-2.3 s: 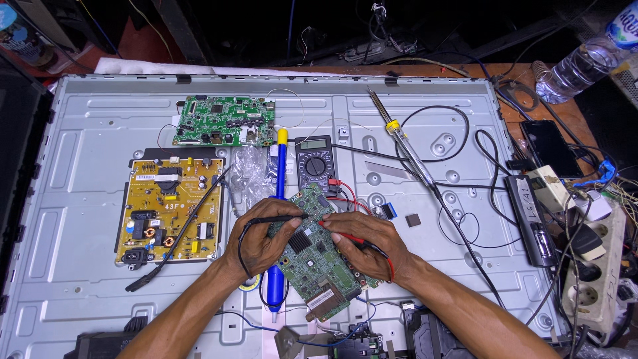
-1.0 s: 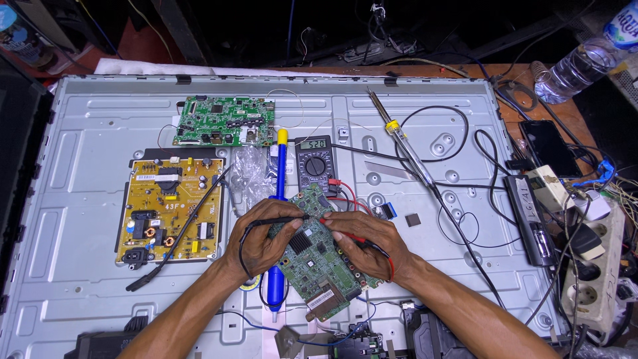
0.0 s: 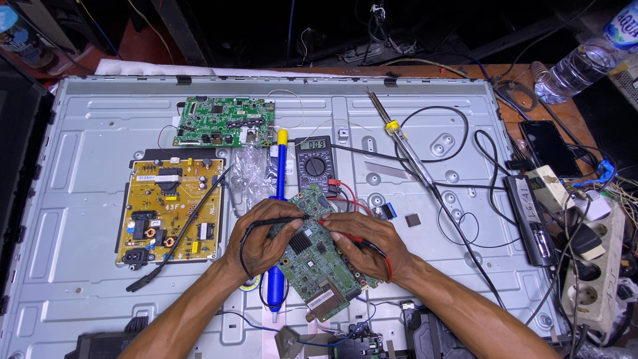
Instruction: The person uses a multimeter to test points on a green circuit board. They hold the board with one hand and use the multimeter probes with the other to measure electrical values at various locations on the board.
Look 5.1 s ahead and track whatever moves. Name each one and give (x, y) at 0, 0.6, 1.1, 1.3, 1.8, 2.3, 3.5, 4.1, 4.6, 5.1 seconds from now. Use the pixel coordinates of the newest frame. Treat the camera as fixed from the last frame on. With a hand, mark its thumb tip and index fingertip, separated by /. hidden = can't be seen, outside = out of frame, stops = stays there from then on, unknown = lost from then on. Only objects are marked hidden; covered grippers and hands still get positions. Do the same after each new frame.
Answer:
left hand: (298, 218)/(303, 216) (298, 218)/(303, 216) (296, 219)/(299, 215) (287, 217)/(289, 213) (291, 223)/(294, 223) (296, 226)/(298, 228) stops

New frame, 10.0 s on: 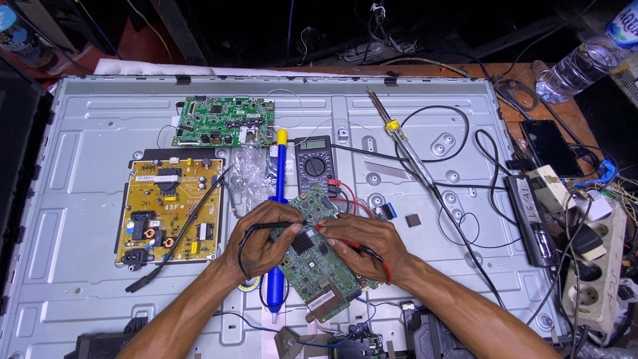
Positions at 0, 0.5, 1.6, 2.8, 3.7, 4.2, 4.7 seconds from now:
green circuit board with black heatsink: (319, 253) (319, 253) (319, 253) (321, 255) (331, 236) stops
black multimeter probe: (281, 224) (281, 224) (277, 220) (275, 211) (275, 205) stops
red multimeter probe: (342, 239) (342, 239) (344, 240) (340, 238) (366, 205) (368, 207) (363, 207)
left hand: (300, 223)/(300, 224) (300, 223)/(300, 224) (292, 219)/(295, 219) (274, 213)/(287, 207) (281, 210)/(286, 199) stops
right hand: (330, 238)/(320, 239) (330, 237)/(320, 238) (330, 238)/(321, 237) (331, 240)/(324, 234) (355, 205)/(351, 196) stops

